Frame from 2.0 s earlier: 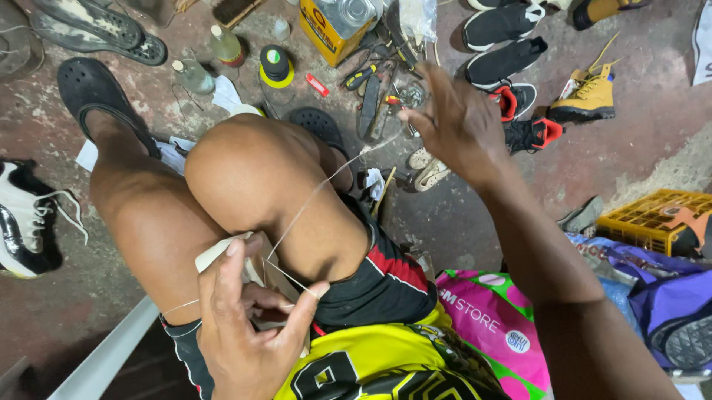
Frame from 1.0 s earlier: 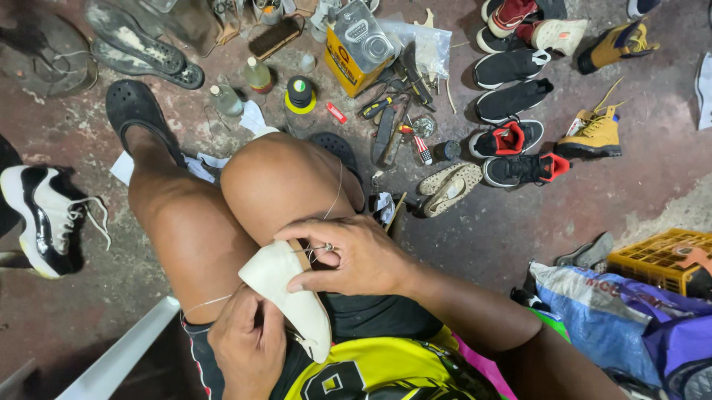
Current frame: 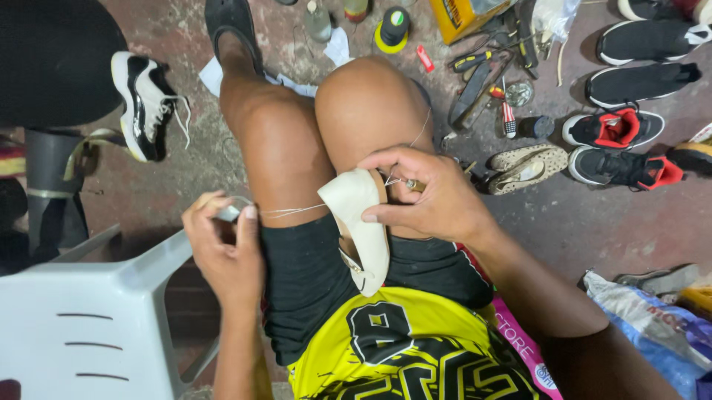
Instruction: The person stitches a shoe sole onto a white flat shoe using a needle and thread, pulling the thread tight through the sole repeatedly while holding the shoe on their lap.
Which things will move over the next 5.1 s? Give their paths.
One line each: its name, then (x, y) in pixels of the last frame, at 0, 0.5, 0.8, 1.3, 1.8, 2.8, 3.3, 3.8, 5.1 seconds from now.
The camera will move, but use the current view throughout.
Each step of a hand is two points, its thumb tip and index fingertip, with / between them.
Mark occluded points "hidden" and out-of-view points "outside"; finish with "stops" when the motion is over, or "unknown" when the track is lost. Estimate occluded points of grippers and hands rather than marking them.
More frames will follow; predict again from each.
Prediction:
white flat shoe with tan sole: (359, 226) (355, 222) (348, 218) (351, 224) (361, 227) (346, 230) (335, 229) (338, 217) (360, 206)
stitching awl needle: (409, 183) (423, 196) (374, 180) (384, 185) (421, 152) (465, 208) (393, 232) (419, 230) hidden
white thread: (291, 211) (388, 195) (367, 195) (379, 199) (416, 126) (395, 170) stops
left hand: (248, 217)/(241, 219) (343, 203)/(348, 191) (336, 209)/(342, 209) (342, 223)/(340, 193) (358, 220)/(340, 226) (306, 208)/(327, 189) (303, 219)/(322, 193) (349, 234)/(342, 206) (371, 220)/(372, 189)
right hand: (371, 221)/(364, 174) (399, 243)/(395, 146) (357, 230)/(359, 148) (376, 222)/(389, 188) (408, 166)/(418, 186) (429, 203)/(417, 180) (379, 231)/(355, 217) (405, 229)/(381, 210) (396, 203)/(399, 194)

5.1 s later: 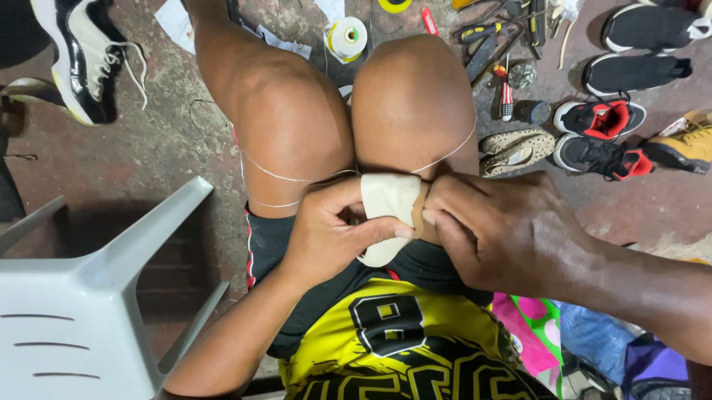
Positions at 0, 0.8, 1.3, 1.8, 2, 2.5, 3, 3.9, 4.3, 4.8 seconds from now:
white flat shoe with tan sole: (389, 211) (401, 207) (404, 202) (396, 216) (393, 218) (383, 215) (385, 215) (375, 221) stops
stitching awl needle: hidden (486, 201) (491, 199) (447, 213) (441, 210) (430, 205) (444, 205) (466, 204) (440, 207) (398, 218)
white thread: (432, 163) (297, 228) (350, 233) (427, 153) (423, 155) (416, 150) (406, 152) (419, 202) (432, 207) (386, 220)
left hand: (404, 229)/(404, 192) (162, 224)/(152, 226) (324, 238)/(327, 239) (381, 215)/(393, 203) (379, 219)/(389, 208) (378, 218)/(386, 204) (370, 215)/(377, 210) (352, 235)/(345, 222) (433, 218)/(425, 211) (362, 219)/(356, 202)
right hand: (438, 214)/(442, 205) (459, 204)/(458, 193) (462, 198)/(459, 191) (459, 221)/(448, 209) (462, 228)/(447, 215) (458, 226)/(437, 211) (433, 220)/(445, 215) (464, 204)/(500, 205) (446, 211)/(484, 208) (396, 234)/(398, 207)

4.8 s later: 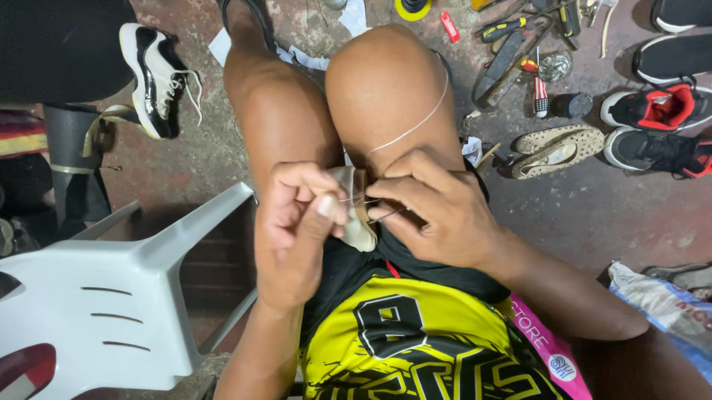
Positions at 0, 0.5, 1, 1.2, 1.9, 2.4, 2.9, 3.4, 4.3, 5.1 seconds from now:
white flat shoe with tan sole: (355, 211) (355, 211) (358, 203) (354, 197) (402, 183) (434, 131) (398, 178) (359, 192) (370, 196) (367, 210)
stitching awl needle: (375, 201) (463, 209) hidden hidden hidden hidden hidden (423, 180) (432, 164) (450, 130)
white thread: (363, 202) (396, 228) (401, 163) (373, 175) (308, 188) (333, 173) (323, 181) (290, 131) (293, 166) (403, 184)
left hand: (335, 199)/(332, 184) (380, 235)/(378, 173) (395, 240)/(360, 151) (392, 231)/(350, 143) (365, 214)/(360, 213) (333, 177)/(340, 171) (277, 195)/(273, 214) (342, 193)/(320, 183) (367, 216)/(360, 191) (361, 216)/(369, 224)
right hand: (374, 217)/(374, 191) (425, 233)/(426, 232) (532, 69)/(541, 63) (490, 157)/(480, 124) (414, 192)/(406, 142) (434, 136)/(437, 100) (406, 174)/(403, 136) (395, 215)/(414, 111) (397, 208)/(411, 158) (419, 152)/(428, 174)

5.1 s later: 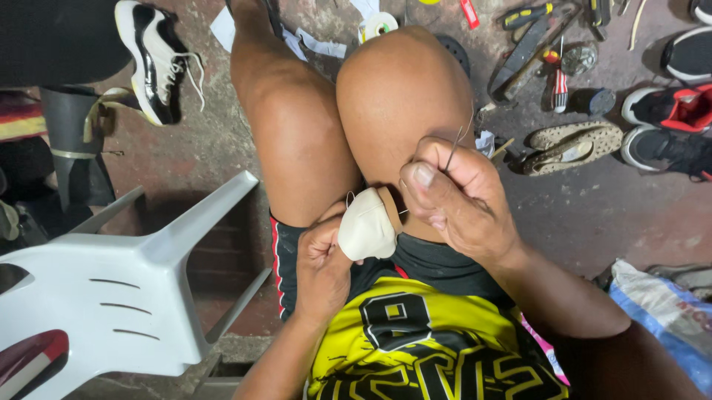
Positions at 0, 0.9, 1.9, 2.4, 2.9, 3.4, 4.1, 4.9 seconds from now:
white flat shoe with tan sole: (369, 224) (340, 219) (337, 214) (341, 205) (363, 196) (369, 199) (411, 197) (404, 202)
stitching awl needle: (453, 153) (475, 228) (367, 244) (382, 221) (398, 213) (449, 206) (514, 197) (513, 208)
white thread: (405, 211) (398, 176) (398, 176) (398, 176) (398, 176) (398, 176) (274, 236) (347, 218)
left hand: (363, 232)/(371, 240) (310, 241)/(323, 199) (325, 251)/(340, 208) (361, 241)/(348, 194) (389, 239)/(375, 204) (392, 231)/(384, 200) (196, 230)/(193, 231) (347, 206)/(369, 205)
right hand: (421, 175)/(430, 196) (441, 219)/(422, 197) (399, 261)/(365, 236) (415, 231)/(386, 216) (420, 223)/(406, 210) (408, 226)/(410, 216) (488, 204)/(482, 195) (474, 212)/(459, 207)

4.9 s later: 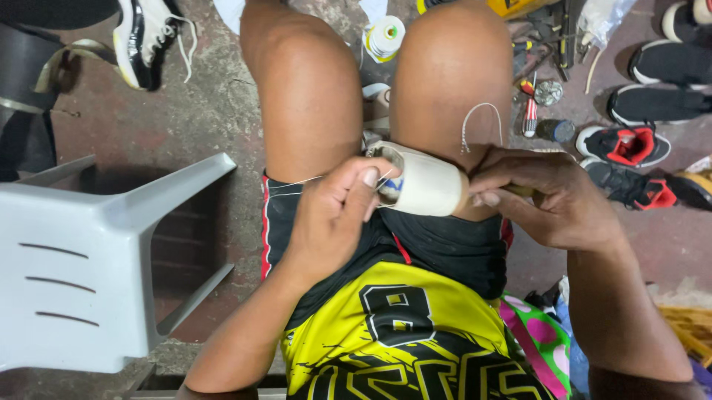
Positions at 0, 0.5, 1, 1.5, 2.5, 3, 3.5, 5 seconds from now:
white flat shoe with tan sole: (421, 182) (403, 187) (394, 187) (391, 185) (394, 167) (380, 180) stops
stitching awl needle: (525, 194) (486, 192) (444, 190) hidden hidden hidden hidden (498, 206)
white thread: (384, 181) (476, 108) (470, 105) (462, 102) (463, 166) (481, 180) (469, 180) (456, 197)
left hand: (369, 177)/(387, 181) (392, 204)/(401, 199) (387, 203)/(392, 201) (368, 191)/(375, 193) (382, 182)/(378, 179) (458, 202)/(451, 183) (391, 184)/(398, 161) (324, 208)/(326, 161)
right hand: (486, 197)/(473, 191) (476, 202)/(461, 189) (467, 206)/(453, 191) (451, 204)/(450, 189) (481, 169)/(516, 180) (475, 195)/(506, 195) (507, 250)/(499, 254) (487, 214)/(463, 165)

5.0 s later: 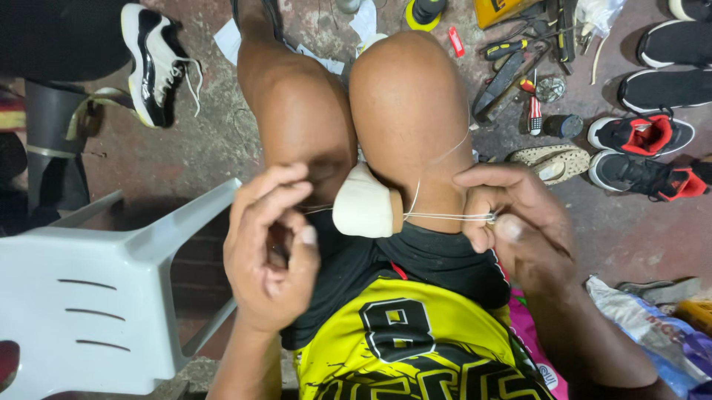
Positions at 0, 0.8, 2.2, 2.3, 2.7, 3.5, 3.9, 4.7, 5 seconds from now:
white flat shoe with tan sole: (366, 204) (369, 193) (388, 198) (388, 194) (386, 194) (389, 206) (402, 209) (341, 184) (347, 190)
stitching awl needle: (488, 218) (440, 202) (479, 209) (451, 198) (433, 193) (503, 175) (525, 181) (558, 189) (479, 236)
white thread: (432, 216) (308, 213) (435, 189) (431, 183) (449, 192) (507, 132) (460, 204) (448, 196) (448, 196)
left hand: (316, 225)/(313, 181) (335, 208)/(307, 218) (380, 215)/(386, 203) (376, 216)/(380, 209) (370, 214)/(382, 180) (386, 230)/(388, 226) (378, 225)/(393, 217) (274, 215)/(309, 171) (289, 224)/(323, 179)
right hand: (477, 226)/(452, 178) (395, 227)/(393, 171) (432, 251)/(449, 148) (412, 239)/(434, 151) (410, 222)/(439, 200) (483, 187)/(478, 209) (464, 174)/(471, 197) (604, 162)/(566, 161) (452, 214)/(445, 202)

